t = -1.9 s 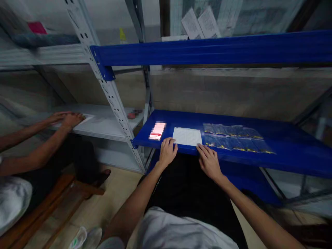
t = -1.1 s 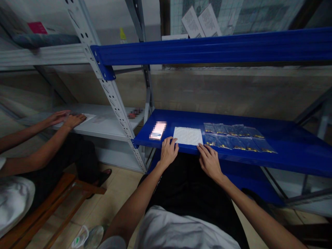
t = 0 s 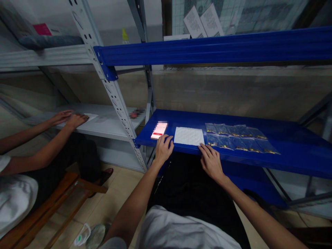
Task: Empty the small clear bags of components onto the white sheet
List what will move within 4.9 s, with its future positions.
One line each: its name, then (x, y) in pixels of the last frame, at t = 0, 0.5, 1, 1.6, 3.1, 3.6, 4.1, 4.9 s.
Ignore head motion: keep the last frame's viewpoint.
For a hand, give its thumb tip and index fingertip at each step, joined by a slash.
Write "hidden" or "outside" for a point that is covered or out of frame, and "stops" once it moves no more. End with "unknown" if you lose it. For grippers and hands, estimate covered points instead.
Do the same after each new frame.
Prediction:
left hand: (171, 142)/(172, 136) (179, 146)/(180, 140) (179, 145)/(180, 140) (179, 145)/(180, 140) (180, 146)/(178, 137) (183, 147)/(184, 140) (201, 144)/(202, 139) (214, 141)/(215, 141)

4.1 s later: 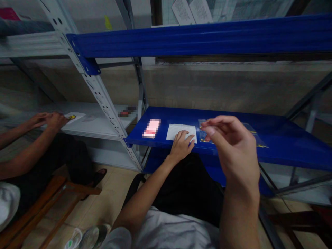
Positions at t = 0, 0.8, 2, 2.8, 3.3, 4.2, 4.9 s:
small clear zip bag: (204, 136) (206, 139) (192, 135) (188, 137) (187, 134) stops
left hand: (193, 141)/(194, 136) (206, 138)/(207, 137) (193, 135)/(189, 136) (190, 137)/(188, 139) (186, 133)/(187, 135) (181, 132)/(184, 133) (182, 136)/(191, 135)
right hand: (209, 128)/(209, 122) (208, 134)/(210, 137) (193, 131)/(194, 133) (187, 133)/(187, 136) stops

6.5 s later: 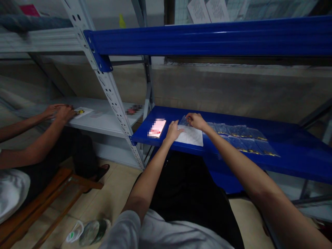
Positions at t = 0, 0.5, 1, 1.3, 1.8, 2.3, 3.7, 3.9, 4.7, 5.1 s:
small clear zip bag: (184, 122) (184, 121) (188, 119) (189, 120) (184, 118) (184, 115) (182, 118) stops
small clear zip bag: (212, 127) (212, 127) (212, 127) (212, 127) (212, 127) (212, 127) (207, 124) (205, 125) (190, 125) (198, 130)
left hand: (184, 129)/(179, 120) (184, 130)/(180, 123) (180, 126)/(179, 123) (181, 123)/(180, 121) (180, 119)/(178, 113) (183, 121)/(181, 119) (181, 120)/(180, 119) (183, 118)/(184, 117) (190, 127)/(191, 125) (198, 134)/(199, 127)
right hand: (188, 120)/(185, 119) (187, 119)/(183, 116) (193, 118)/(192, 115) (192, 119)/(195, 117) (189, 121)/(190, 121) (185, 120)/(189, 121) (206, 127)/(204, 127) unknown

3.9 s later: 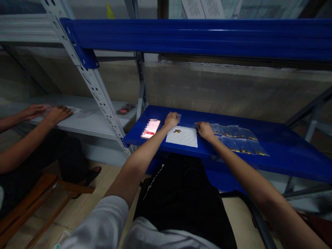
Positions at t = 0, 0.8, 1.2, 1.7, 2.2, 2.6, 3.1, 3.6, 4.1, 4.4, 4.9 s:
small clear zip bag: (199, 127) (184, 131) (191, 135) (197, 135) (193, 136) (191, 139) (191, 139) (189, 140) (186, 141) (185, 142) (187, 138)
left hand: (178, 118)/(179, 117) (184, 129)/(185, 127) (192, 137)/(193, 129) (194, 137)/(196, 134) (191, 138)/(193, 135) (191, 138)/(193, 136) (191, 137)/(194, 136) (188, 139)/(193, 136) (180, 137)/(187, 138) (186, 136)/(192, 134) (185, 135)/(185, 128)

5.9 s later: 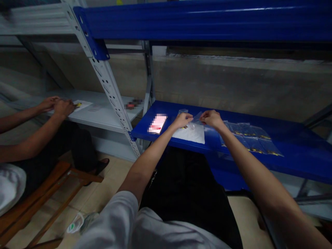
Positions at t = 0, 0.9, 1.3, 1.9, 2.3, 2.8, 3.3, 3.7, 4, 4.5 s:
small clear zip bag: (197, 120) (194, 117) (199, 118) (198, 117) (194, 113) (189, 117) stops
small clear zip bag: (224, 141) (224, 141) (224, 141) (224, 141) (224, 141) (224, 141) (224, 141) (233, 137) (231, 139) (226, 140)
left hand: (193, 119)/(193, 117) (189, 121)/(190, 117) (185, 116)/(187, 114) (193, 117)/(194, 113) (189, 112)/(190, 108) (184, 119)/(185, 117) unknown
right hand: (201, 120)/(201, 119) (192, 119)/(194, 117) (200, 117)/(205, 116) (202, 119)/(206, 117) (198, 118)/(198, 111) (194, 120)/(191, 118) (208, 123)/(205, 121) (230, 143)/(229, 143) (226, 143)/(224, 144) (221, 134)/(222, 134)

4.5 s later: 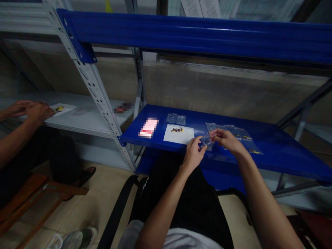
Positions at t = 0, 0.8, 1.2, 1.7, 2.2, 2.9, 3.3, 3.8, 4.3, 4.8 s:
small clear zip bag: (207, 142) (201, 141) (198, 138) (185, 142) (186, 139) (192, 144) (192, 142) (191, 140) (192, 144) (190, 140)
left hand: (206, 147)/(204, 138) (195, 140)/(194, 141) (191, 137)/(191, 135) (187, 136)/(184, 136) (186, 135)/(183, 130) (200, 142)/(203, 142) (199, 143)/(201, 142) (193, 139)/(199, 138) (190, 137)/(200, 136) (188, 134)/(193, 128)
right hand: (209, 137)/(210, 136) (209, 137)/(210, 138) (209, 137)/(212, 138) (200, 139)/(202, 139) (198, 138)/(202, 142) (196, 140)/(199, 146) (195, 142)/(197, 146) (197, 141)/(198, 145) (197, 140)/(198, 145) (197, 134)/(198, 134)

